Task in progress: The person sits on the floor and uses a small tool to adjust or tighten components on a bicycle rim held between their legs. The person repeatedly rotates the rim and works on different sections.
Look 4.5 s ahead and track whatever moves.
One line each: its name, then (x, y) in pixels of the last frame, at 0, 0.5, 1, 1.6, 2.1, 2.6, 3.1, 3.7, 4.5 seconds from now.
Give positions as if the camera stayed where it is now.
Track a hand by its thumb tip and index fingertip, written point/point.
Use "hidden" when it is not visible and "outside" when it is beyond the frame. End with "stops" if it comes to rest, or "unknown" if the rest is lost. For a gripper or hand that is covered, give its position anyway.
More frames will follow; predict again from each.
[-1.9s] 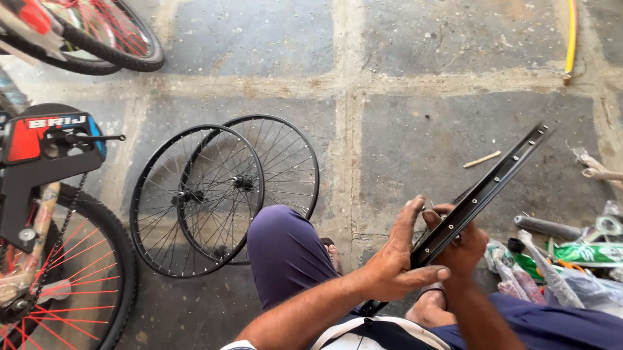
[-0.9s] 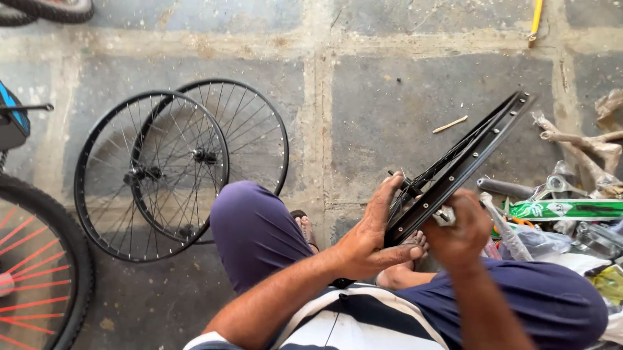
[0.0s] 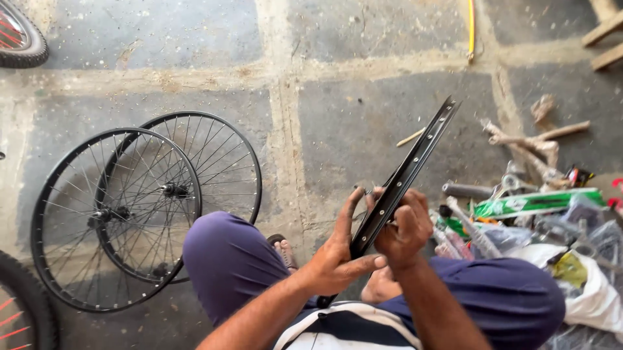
black spoked bicycle wheel: (389, 199) (408, 203) (403, 197) (405, 198) (402, 197) (393, 197) (397, 195) (388, 203) (403, 196)
left hand: (381, 262)/(353, 190) (398, 276)/(370, 199) (395, 272)/(365, 198) (392, 266)/(364, 195) (394, 268)/(370, 193) (375, 253)/(378, 191) (385, 266)/(361, 194) (377, 263)/(352, 192) (392, 270)/(366, 196)
right hand: (373, 202)/(389, 211) (405, 236)/(392, 216) (382, 206)/(381, 191) (393, 208)/(400, 200) (407, 229)/(407, 211) (401, 215)/(401, 203) (379, 222)/(388, 212) (381, 215)/(392, 199) (386, 227)/(391, 207)

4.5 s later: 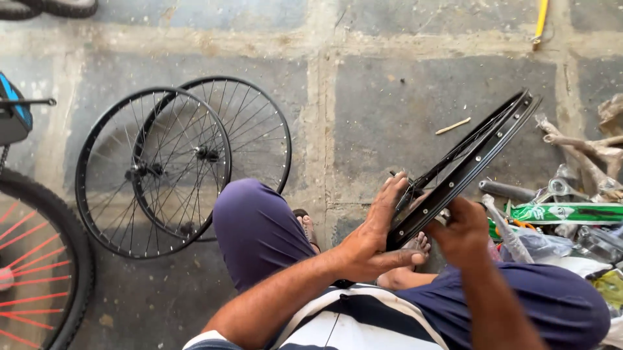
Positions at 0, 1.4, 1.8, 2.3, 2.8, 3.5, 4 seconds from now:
black spoked bicycle wheel: (440, 187) (440, 187) (428, 186) (435, 186) (435, 185) (422, 188) (436, 190)
left hand: (419, 261)/(401, 182) (415, 258)/(395, 181) (444, 222)/(437, 139) (396, 247)/(412, 188) (415, 257)/(395, 177) (390, 239)/(394, 168) (402, 253)/(404, 176)
right hand: (416, 217)/(424, 197) (414, 220)/(419, 189) (432, 216)/(427, 194) (436, 209)/(439, 196) (405, 210)/(422, 208) (407, 204)/(404, 179) (425, 208)/(425, 182)

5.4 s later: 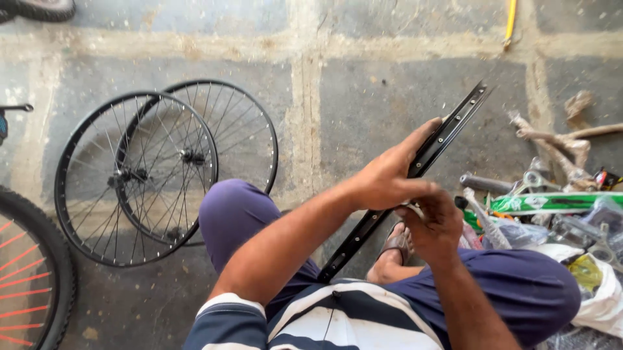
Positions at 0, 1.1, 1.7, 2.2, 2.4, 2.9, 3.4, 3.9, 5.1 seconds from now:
black spoked bicycle wheel: (405, 182) (422, 182) (424, 179) (422, 178) (422, 178) (419, 180) (413, 182) (416, 180) (389, 165)
small metal spoke wrench: hidden hidden hidden (421, 218) (420, 219) (421, 210) (432, 197) hidden (426, 184)
left hand: (431, 190)/(434, 116) (403, 252)/(391, 175) (411, 260)/(391, 181) (408, 257)/(386, 178) (406, 256)/(384, 178) (403, 248)/(378, 173) (394, 232)/(407, 171) (385, 236)/(390, 173) (376, 200)/(379, 149)
right hand: (405, 206)/(420, 192) (422, 217)/(426, 197) (400, 196)/(404, 173) (405, 195)/(417, 193) (391, 213)/(411, 206) (395, 214)/(403, 185) (427, 204)/(440, 186) (415, 193)/(420, 177) (430, 197)/(437, 184)

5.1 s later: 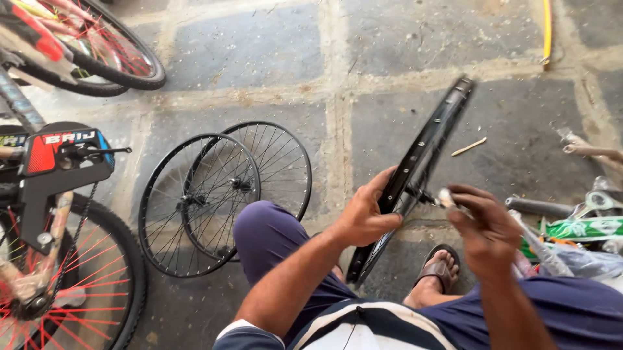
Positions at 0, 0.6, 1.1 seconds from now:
small metal spoke wrench: (446, 198) (424, 205) hidden
left hand: (397, 216)/(399, 168) (386, 244)/(396, 179) (410, 243)/(390, 177)
right hand: (452, 212)/(457, 199) (416, 211)/(421, 197) (408, 187)/(427, 194)

